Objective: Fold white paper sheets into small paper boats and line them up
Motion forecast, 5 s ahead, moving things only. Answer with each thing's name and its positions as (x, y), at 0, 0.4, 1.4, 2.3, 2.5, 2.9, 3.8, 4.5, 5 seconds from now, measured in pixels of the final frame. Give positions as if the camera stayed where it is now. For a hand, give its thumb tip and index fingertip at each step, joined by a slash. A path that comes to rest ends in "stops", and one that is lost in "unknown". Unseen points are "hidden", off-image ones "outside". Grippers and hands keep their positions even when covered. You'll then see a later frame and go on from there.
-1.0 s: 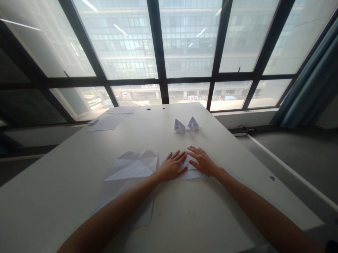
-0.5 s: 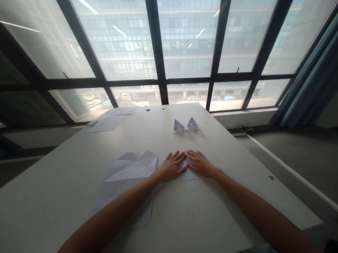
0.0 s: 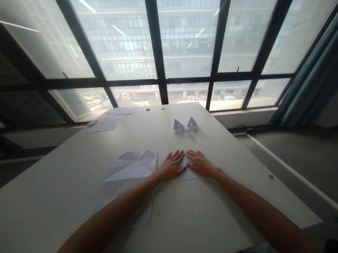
right hand: (188, 165)/(185, 153) (188, 165)/(184, 155) (188, 166)/(184, 155) (195, 156)/(193, 149) (191, 159)/(188, 151) stops

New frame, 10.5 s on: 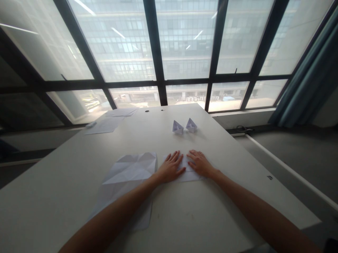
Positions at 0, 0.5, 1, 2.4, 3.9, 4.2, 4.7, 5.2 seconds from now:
white paper folded into a triangular hat shape: (186, 169) (184, 169) (180, 165) (190, 167) (187, 161) (187, 163) (189, 162) (186, 162)
left hand: (185, 169)/(183, 155) (183, 164)/(182, 154) (176, 158)/(174, 147) (188, 172)/(191, 160) (185, 165)/(187, 162) (180, 160)/(185, 157) (188, 171)/(191, 160) (189, 173)/(187, 156)
right hand: (189, 163)/(187, 156) (186, 165)/(182, 166) (189, 163)/(185, 164) (191, 158)/(190, 151) (191, 165)/(190, 166) (193, 160)/(191, 159) (193, 159)/(190, 157) (186, 164)/(189, 153)

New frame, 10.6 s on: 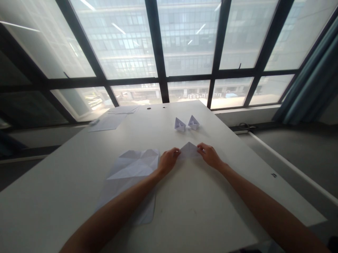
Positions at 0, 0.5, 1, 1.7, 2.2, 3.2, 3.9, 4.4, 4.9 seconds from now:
white paper folded into a triangular hat shape: (189, 151) (191, 152) (189, 150) (188, 151) (188, 152) (188, 151) (187, 142) (195, 144) (196, 144)
left hand: (180, 152)/(181, 151) (185, 160)/(189, 150) (188, 164)/(190, 152) (183, 159)/(179, 150) (180, 157)/(180, 150) (180, 157)/(181, 148) (179, 149)/(176, 145) (183, 151)/(179, 145) (180, 150)/(180, 151)
right hand: (198, 150)/(196, 149) (199, 152)/(198, 149) (185, 162)/(185, 151) (197, 154)/(199, 147) (197, 154)/(198, 150) (198, 154)/(198, 150) (207, 138)/(203, 140) (193, 150)/(195, 147) (194, 149)/(197, 146)

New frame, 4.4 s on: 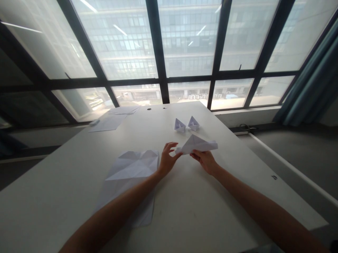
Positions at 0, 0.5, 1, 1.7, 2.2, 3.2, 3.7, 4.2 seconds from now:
left hand: (182, 152)/(179, 145) (180, 151)/(180, 151) (180, 151)/(181, 150) (179, 149)/(181, 150) (180, 150)/(183, 148) (183, 153)/(184, 154) stops

